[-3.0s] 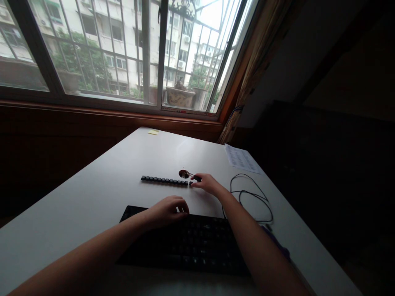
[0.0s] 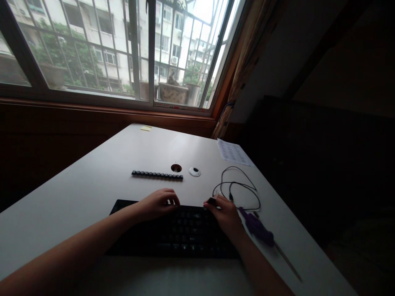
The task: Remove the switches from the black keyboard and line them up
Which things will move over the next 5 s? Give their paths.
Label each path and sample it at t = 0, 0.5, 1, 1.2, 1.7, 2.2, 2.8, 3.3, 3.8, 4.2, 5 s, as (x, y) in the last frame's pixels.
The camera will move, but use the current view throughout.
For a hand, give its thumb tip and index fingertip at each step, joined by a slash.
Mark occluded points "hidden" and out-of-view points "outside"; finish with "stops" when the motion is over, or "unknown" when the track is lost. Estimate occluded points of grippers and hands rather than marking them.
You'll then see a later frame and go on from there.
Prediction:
black-handled metal keycap puller: (214, 200) (223, 194) (210, 204) (208, 206) (205, 210) (204, 214) (201, 216) (211, 207) (217, 202) (208, 200) (187, 224)
black keycap: (206, 206) (207, 204) (189, 208) (186, 208) (183, 210) (183, 213) (180, 217) (179, 207) (179, 204) (178, 205) (182, 209)
left hand: (178, 207)/(179, 208) (178, 207)/(179, 208) (180, 212)/(184, 208) (180, 218)/(186, 207) (179, 214)/(185, 210) (178, 216)/(186, 210) (173, 222)/(184, 211) (177, 210)/(180, 201) (177, 206)/(180, 197) (178, 207)/(180, 198) (178, 221)/(186, 207)
right hand: (206, 203)/(207, 207) (212, 199)/(211, 200) (196, 209)/(195, 208) (192, 212)/(191, 210) (190, 215)/(188, 212) (190, 218)/(187, 215) (189, 220)/(186, 218) (198, 210)/(195, 211) (209, 204)/(205, 210) (202, 207)/(199, 208) (188, 223)/(183, 218)

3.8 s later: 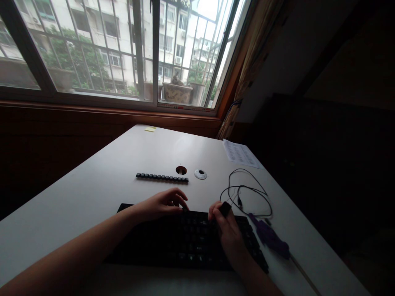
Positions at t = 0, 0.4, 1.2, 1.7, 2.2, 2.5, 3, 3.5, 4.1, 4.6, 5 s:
black-handled metal keycap puller: (226, 209) (216, 206) (194, 232) (189, 236) (227, 199) (209, 193) (195, 175) stops
black keycap: (185, 210) (184, 210) (188, 214) (189, 215) (217, 201) (207, 197) (195, 182) (193, 180) (190, 179) stops
left hand: (183, 212)/(186, 202) (184, 213)/(186, 203) (183, 227)/(192, 212) (184, 229)/(193, 213) (184, 216)/(187, 216) stops
right hand: (217, 210)/(213, 217) (210, 213)/(206, 213) (194, 230)/(189, 225) (193, 230)/(188, 226) (219, 205)/(218, 200) (209, 199)/(207, 196) (197, 183)/(195, 182) (195, 183)/(193, 177) (193, 182)/(191, 179) stops

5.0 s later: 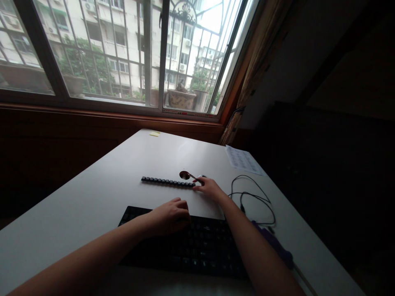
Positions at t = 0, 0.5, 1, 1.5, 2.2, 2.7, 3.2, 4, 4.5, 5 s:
black-handled metal keycap puller: (196, 179) (195, 179) (207, 171) (240, 197) (236, 204) (226, 211) (228, 210) (230, 209) (221, 221) (218, 225)
black keycap: hidden hidden hidden hidden hidden hidden (219, 217) (209, 217) (195, 220) (194, 221)
right hand: (194, 188)/(193, 183) (193, 188)/(191, 183) (207, 177)/(205, 180) (235, 194)/(230, 195) (227, 207)/(227, 212) (219, 214)/(222, 220) (223, 211)/(224, 215) (217, 214)/(214, 215) (202, 226)/(201, 221) (202, 228)/(200, 222)

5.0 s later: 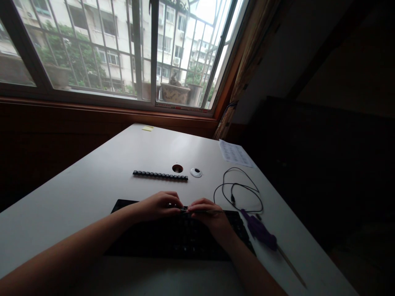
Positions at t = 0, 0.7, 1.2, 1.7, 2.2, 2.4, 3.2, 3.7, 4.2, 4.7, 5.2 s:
black-handled metal keycap puller: (207, 213) (208, 208) (208, 208) (210, 202) (211, 200) (209, 200) (192, 225) (201, 211) (200, 178) (195, 174) (196, 173)
black keycap: (185, 210) (184, 212) (184, 211) (179, 207) (178, 207) (177, 206) (181, 212) (190, 205) (195, 182) (192, 179) (191, 179)
left hand: (181, 212)/(185, 211) (180, 215)/(182, 214) (180, 215)/(182, 215) (179, 212)/(180, 213) (178, 209)/(176, 211) (177, 206)/(174, 208) (180, 213)/(182, 215) (181, 206)/(184, 209) stops
right hand: (191, 217)/(190, 211) (193, 215)/(191, 212) (195, 213)/(193, 211) (198, 208)/(197, 211) (203, 204)/(201, 207) (203, 205)/(199, 205) (187, 219)/(184, 213) (195, 210)/(192, 204) (197, 185)/(196, 182) (194, 181)/(193, 178) (193, 181)/(192, 177)

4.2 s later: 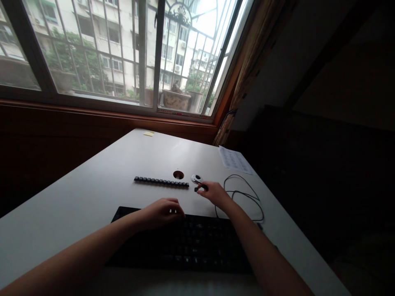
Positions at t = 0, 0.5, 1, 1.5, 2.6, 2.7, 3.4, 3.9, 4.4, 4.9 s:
black-handled metal keycap puller: (201, 185) (196, 180) (196, 180) (195, 180) (193, 181) (193, 181) (194, 182) (207, 175) (226, 203) (226, 210)
right hand: (198, 192)/(197, 189) (195, 188)/(193, 185) (193, 188)/(192, 184) (192, 188)/(191, 184) (190, 188)/(188, 184) (190, 188)/(188, 184) (189, 189)/(188, 183) (205, 177)/(202, 182) (219, 202)/(214, 203) (219, 213)/(217, 216)

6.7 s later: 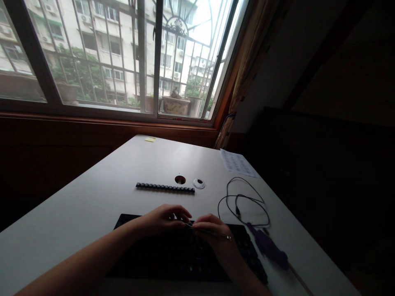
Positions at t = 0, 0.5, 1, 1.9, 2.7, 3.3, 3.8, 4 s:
black-handled metal keycap puller: (214, 233) (211, 238) (208, 238) (218, 221) (197, 236) (197, 240) (215, 208) (212, 195)
black keycap: (189, 224) (187, 229) (185, 238) (184, 221) (186, 229) (186, 231) (205, 208) (206, 199)
left hand: (185, 226)/(192, 219) (183, 233)/(192, 219) (181, 241)/(189, 224) (182, 223)/(179, 214) (185, 233)/(184, 227) (185, 238)/(185, 230) (184, 221)/(184, 221) (183, 223)/(184, 222)
right hand: (197, 233)/(194, 229) (194, 239)/(192, 234) (192, 244)/(191, 240) (211, 225)/(207, 227) (193, 239)/(188, 230) (192, 239)/(187, 235) (207, 212)/(206, 207) (208, 200)/(207, 199)

